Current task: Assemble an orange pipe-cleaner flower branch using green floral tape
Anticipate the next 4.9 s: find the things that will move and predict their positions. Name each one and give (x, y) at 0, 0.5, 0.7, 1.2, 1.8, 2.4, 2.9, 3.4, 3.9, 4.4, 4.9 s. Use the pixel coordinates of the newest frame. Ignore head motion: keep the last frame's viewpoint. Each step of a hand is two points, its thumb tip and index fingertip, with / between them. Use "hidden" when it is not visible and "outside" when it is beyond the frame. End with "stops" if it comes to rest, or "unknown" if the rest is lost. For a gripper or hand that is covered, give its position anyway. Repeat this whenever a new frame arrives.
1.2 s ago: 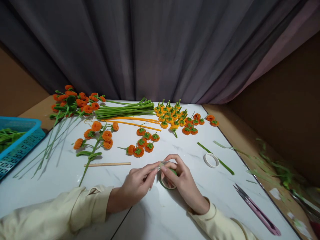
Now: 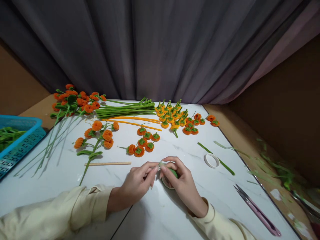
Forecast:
left hand: (156, 169)/(160, 170) (158, 165)/(162, 171) (158, 166)/(161, 171) (156, 167)/(160, 173) (156, 167)/(158, 175) (155, 167)/(159, 161) (155, 170)/(161, 165) (154, 170)/(162, 164) (154, 168)/(160, 162) (155, 171)/(158, 160) (154, 172)/(161, 160)
right hand: (163, 165)/(162, 163) (163, 163)/(164, 162) (163, 165)/(165, 162) (163, 166)/(163, 165) (163, 167)/(161, 166) (162, 163)/(159, 166) (161, 164)/(160, 167) (162, 162)/(161, 170) (165, 162)/(164, 163) (161, 163)/(160, 162) (162, 161)/(160, 167)

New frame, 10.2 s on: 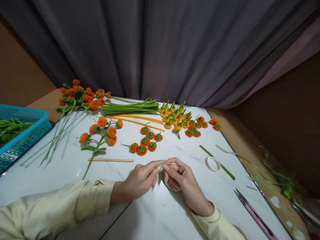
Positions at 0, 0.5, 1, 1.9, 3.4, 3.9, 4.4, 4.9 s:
green floral tape roll: (173, 181) (173, 181) (173, 181) (173, 183) (174, 191) (174, 189) (173, 190) (173, 193)
left hand: (158, 168)/(166, 163) (159, 168)/(166, 165) (163, 162)/(167, 168) (162, 166)/(164, 172) (160, 166)/(161, 175) (160, 166)/(161, 174) (160, 167)/(159, 175) (160, 167)/(164, 164)

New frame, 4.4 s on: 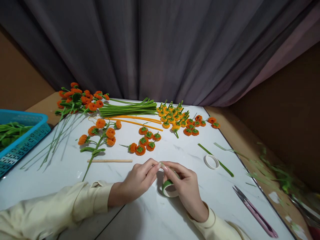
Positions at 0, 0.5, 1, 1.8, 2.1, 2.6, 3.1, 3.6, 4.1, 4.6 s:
green floral tape roll: (171, 188) (172, 191) (175, 192) (176, 195) (175, 195) (172, 192) (170, 192) (169, 191) (170, 192) (170, 194)
left hand: (158, 166)/(158, 173) (159, 166)/(163, 163) (158, 166)/(164, 164) (157, 165)/(163, 165) (158, 165)/(162, 162) (160, 167)/(164, 165) (160, 165)/(162, 166) (163, 163)/(160, 171) (160, 164)/(160, 168) (166, 170)/(162, 171)
right hand: (163, 167)/(159, 166) (162, 166)/(160, 165) (164, 164)/(159, 165) (163, 165)/(163, 177) (163, 164)/(161, 174) (164, 163)/(162, 169) (163, 164)/(161, 168) (162, 166)/(162, 171) (165, 164)/(164, 171) (165, 166)/(161, 170)

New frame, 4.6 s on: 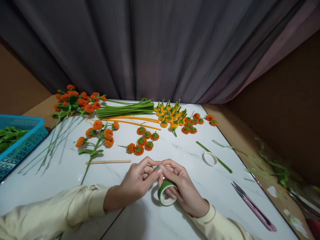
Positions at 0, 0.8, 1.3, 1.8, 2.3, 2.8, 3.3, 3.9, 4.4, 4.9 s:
green floral tape roll: (167, 193) (168, 183) (168, 181) (168, 182) (168, 184) (170, 185) (171, 186) (171, 189) stops
left hand: (163, 169)/(159, 170) (161, 164)/(160, 165) (160, 163)/(158, 169) (163, 164)/(159, 172) (159, 166)/(157, 175) (159, 168)/(165, 171) (158, 173)/(160, 179) (164, 171)/(163, 181) (163, 172)/(161, 177) (161, 169)/(159, 177)
right hand: (162, 165)/(159, 169) (162, 168)/(162, 173) (163, 168)/(163, 169) (163, 169)/(164, 166) (162, 172)/(160, 171) (164, 168)/(163, 170) (165, 168)/(165, 171) (166, 170)/(167, 169) (167, 170)/(165, 168) (165, 172)/(160, 170)

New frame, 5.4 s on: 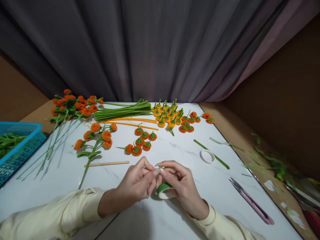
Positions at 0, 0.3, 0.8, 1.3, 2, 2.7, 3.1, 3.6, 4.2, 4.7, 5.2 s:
green floral tape roll: (166, 190) (167, 191) (168, 191) (167, 196) (175, 184) (173, 186) (171, 187) (171, 186) (170, 189) (174, 180) (178, 177)
left hand: (161, 168)/(151, 175) (159, 164)/(153, 165) (163, 168)/(155, 166) (159, 164)/(155, 166) (157, 172)/(157, 179) (158, 175)/(164, 159) (159, 176)/(168, 166) (160, 173)/(160, 175) (162, 175)/(154, 181) (163, 163)/(154, 169) (153, 149)/(149, 152)
right hand: (160, 170)/(155, 168) (162, 167)/(158, 169) (163, 167)/(160, 170) (161, 169)/(157, 171) (172, 160)/(169, 161) (169, 163)/(165, 170) (169, 164)/(167, 167) (167, 164)/(162, 174) (167, 169)/(163, 174) (167, 160)/(168, 168) (169, 160)/(165, 161)

